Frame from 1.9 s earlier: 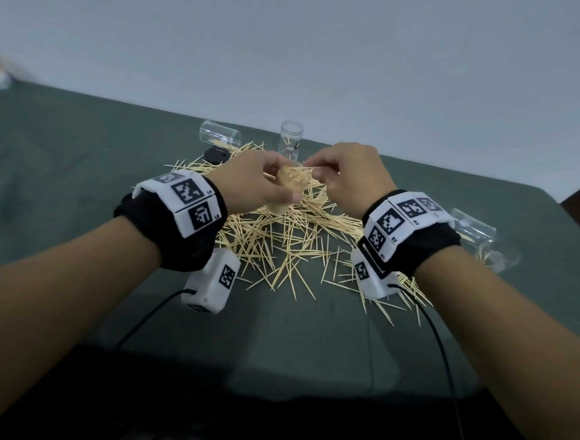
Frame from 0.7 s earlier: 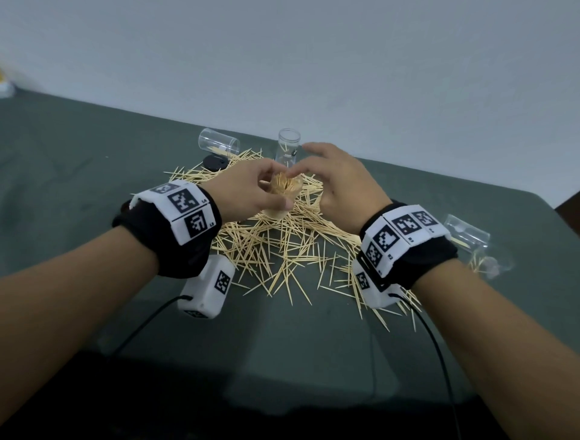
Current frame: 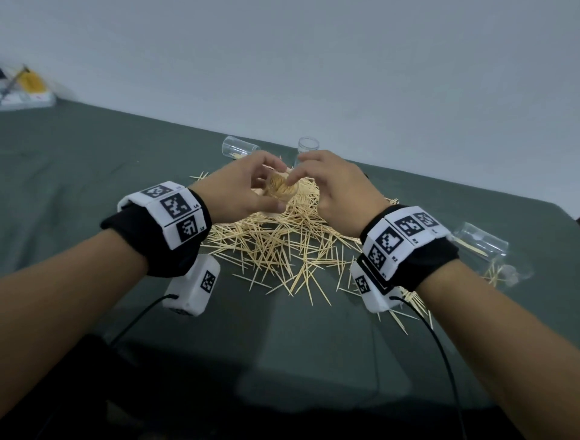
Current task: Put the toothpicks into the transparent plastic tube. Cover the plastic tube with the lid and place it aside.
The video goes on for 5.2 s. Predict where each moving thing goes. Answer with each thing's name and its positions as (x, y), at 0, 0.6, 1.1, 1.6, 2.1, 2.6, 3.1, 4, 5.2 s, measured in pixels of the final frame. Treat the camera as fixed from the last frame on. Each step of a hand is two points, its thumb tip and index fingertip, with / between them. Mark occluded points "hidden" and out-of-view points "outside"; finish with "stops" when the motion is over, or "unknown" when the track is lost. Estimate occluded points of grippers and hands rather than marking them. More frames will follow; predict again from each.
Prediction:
clear plastic tube full of toothpicks: (276, 189) (160, 176) (123, 187) (132, 185) (215, 182) (280, 202) (287, 189) (415, 198) (517, 274)
dark red round lid: hidden (162, 211) (161, 208) (177, 177) (258, 169) (299, 177) (296, 162) (432, 167) (539, 250)
clear plastic tube: (507, 272) (507, 272) (507, 272) (507, 272) (507, 272) (507, 272) (507, 272) hidden (487, 260)
left hand: (287, 211)/(286, 174) (173, 195)/(167, 158) (131, 200)/(126, 167) (143, 198)/(137, 164) (230, 191)/(222, 162) (300, 204)/(294, 177) (298, 177)/(287, 156) (415, 239)/(413, 164) (494, 261)/(483, 232)
right hand: (324, 193)/(287, 183) (209, 156)/(195, 154) (158, 221)/(162, 201) (172, 191)/(172, 156) (258, 171)/(274, 165) (302, 190)/(306, 181) (284, 225)/(303, 152) (421, 185)/(431, 165) (521, 256)/(540, 239)

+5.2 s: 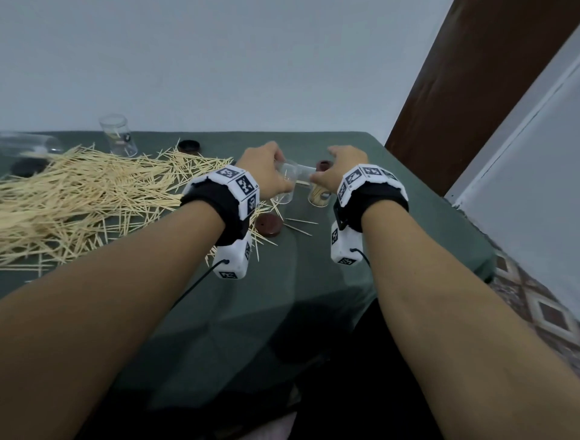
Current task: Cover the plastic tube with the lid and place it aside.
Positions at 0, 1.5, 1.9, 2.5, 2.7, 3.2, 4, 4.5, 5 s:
clear plastic tube: (284, 184) (73, 164) (56, 157) (69, 156) (68, 153) (58, 165) (55, 162) (50, 165) (63, 168)
small bunch of toothpicks: hidden hidden hidden hidden hidden hidden hidden (141, 162) (123, 167)
left hand: (293, 184)/(281, 163) (97, 182)/(88, 149) (77, 173)/(71, 137) (86, 175)/(85, 142) (88, 172)/(85, 139) (80, 180)/(81, 148) (76, 181)/(77, 146) (73, 179)/(76, 141) (87, 183)/(89, 151)
right hand: (312, 174)/(326, 158) (165, 209)/(157, 186) (117, 199)/(136, 175) (132, 210)/(141, 185) (132, 212)/(132, 182) (134, 210)/(124, 183) (143, 191)/(131, 163) (140, 166)/(136, 153) (127, 177)/(120, 164)

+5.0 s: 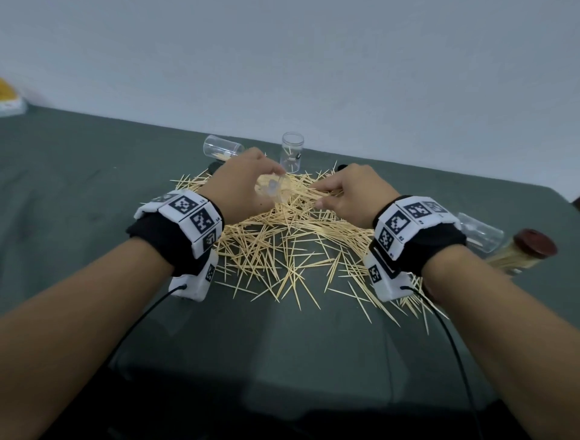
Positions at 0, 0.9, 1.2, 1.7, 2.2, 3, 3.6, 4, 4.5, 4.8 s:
clear plastic tube: (272, 187) (281, 186) (281, 185) (283, 190) (286, 191) (291, 190) (293, 197) (291, 197) (288, 196) (285, 193)
small bunch of toothpicks: (310, 191) (306, 183) (301, 187) (303, 188) (295, 189) (291, 190) hidden hidden hidden hidden
left hand: (278, 200)/(286, 170) (293, 202)/(292, 170) (294, 200)/(292, 169) (296, 205)/(296, 172) (300, 207)/(300, 178) (303, 207)/(300, 173) (306, 214)/(301, 180) (302, 215)/(299, 180) (299, 214)/(297, 180) (296, 213)/(295, 179)
right hand: (313, 203)/(306, 187) (304, 188)/(299, 175) (302, 189)/(295, 175) (299, 192)/(297, 182) (302, 191)/(296, 179) (308, 184)/(307, 170) (351, 256)/(351, 213) (333, 242)/(329, 216) (333, 234)/(327, 215) (331, 229)/(326, 217)

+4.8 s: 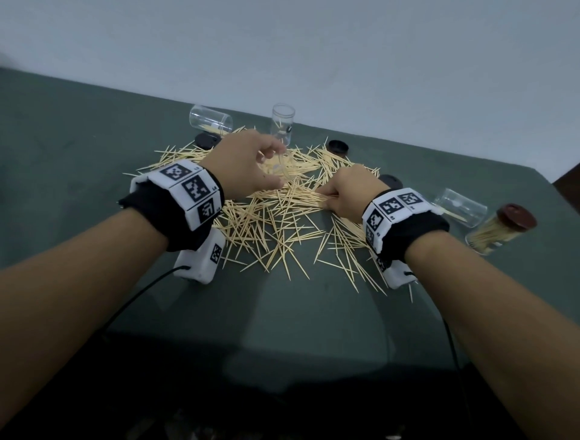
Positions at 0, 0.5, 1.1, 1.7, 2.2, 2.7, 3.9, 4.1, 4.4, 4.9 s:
clear plastic tube: (275, 164) (272, 161) (269, 161) (263, 161) (265, 169) (276, 167) (277, 165) stops
small bunch of toothpicks: hidden hidden (308, 191) (322, 178) (303, 173) (294, 167) (297, 163) (288, 165) stops
left hand: (286, 184)/(285, 149) (283, 180)/(283, 146) (279, 178)/(280, 143) (266, 177)/(274, 144) (270, 184)/(280, 151) (287, 185)/(288, 146) (291, 183)/(289, 144) (292, 183)/(290, 143) (295, 184)/(294, 146) (288, 179)/(286, 142)
right hand: (321, 202)/(316, 190) (311, 223)/(308, 185) (315, 199)/(313, 183) (334, 184)/(325, 173) (319, 180)/(312, 168) (302, 172)/(295, 158) (295, 166)/(294, 157) (299, 164)/(293, 153) (298, 162)/(292, 153) (293, 168)/(290, 159)

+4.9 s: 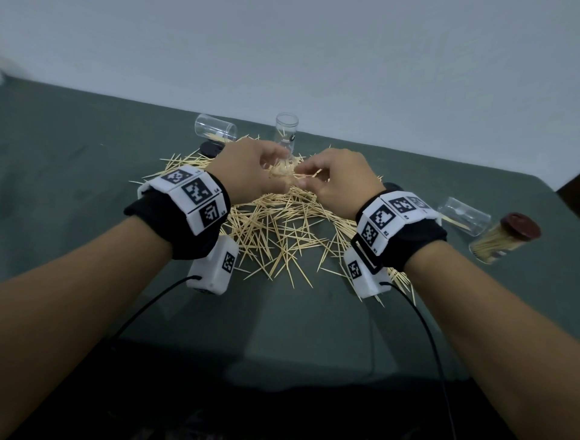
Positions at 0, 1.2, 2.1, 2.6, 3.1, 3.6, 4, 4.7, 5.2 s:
clear plastic tube: (281, 171) (278, 171) (277, 171) (250, 153) (247, 151) (258, 159) (257, 158) stops
left hand: (292, 188)/(290, 151) (293, 188)/(293, 150) (291, 193)/(294, 155) (256, 172)/(252, 138) (252, 171)/(248, 139) (264, 179)/(260, 146) (261, 176)/(257, 142) stops
right hand: (297, 177)/(294, 168) (325, 180)/(291, 160) (321, 187)/(285, 172) (285, 165)/(285, 168) (266, 200)/(268, 177) (293, 189)/(310, 155) (271, 195)/(290, 184) (281, 187)/(301, 172) (288, 202)/(289, 176)

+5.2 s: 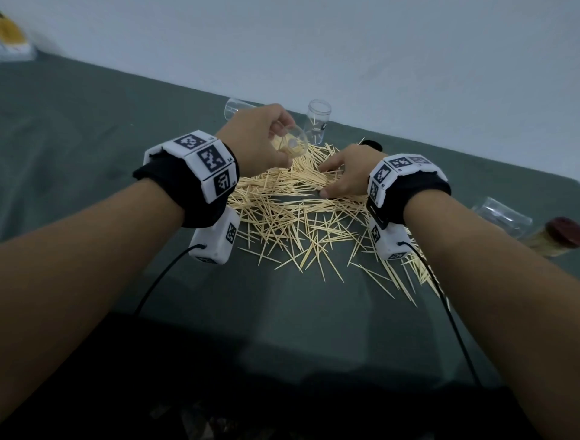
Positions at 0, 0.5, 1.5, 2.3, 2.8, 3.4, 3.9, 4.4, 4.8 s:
clear plastic tube: (290, 142) (291, 147) (295, 155) (296, 163) (304, 173) stops
small bunch of toothpicks: hidden (317, 178) (319, 178) (337, 169) (319, 174) (325, 171) (325, 172) (318, 172) (312, 171)
left hand: (293, 161)/(292, 126) (293, 167)/(294, 132) (296, 174)/(297, 139) (301, 179)/(308, 147) (320, 191)/(325, 156) (318, 191)/(321, 155) (321, 192)/(323, 159) (320, 189)/(325, 157) (317, 184)/(316, 149)
right hand: (319, 193)/(320, 166) (323, 189)/(314, 163) (329, 183)/(318, 171) (347, 174)/(337, 164) (327, 179)/(314, 172) (325, 180)/(326, 168) (325, 177)/(321, 163) (329, 172)/(319, 161) (322, 173)/(320, 163)

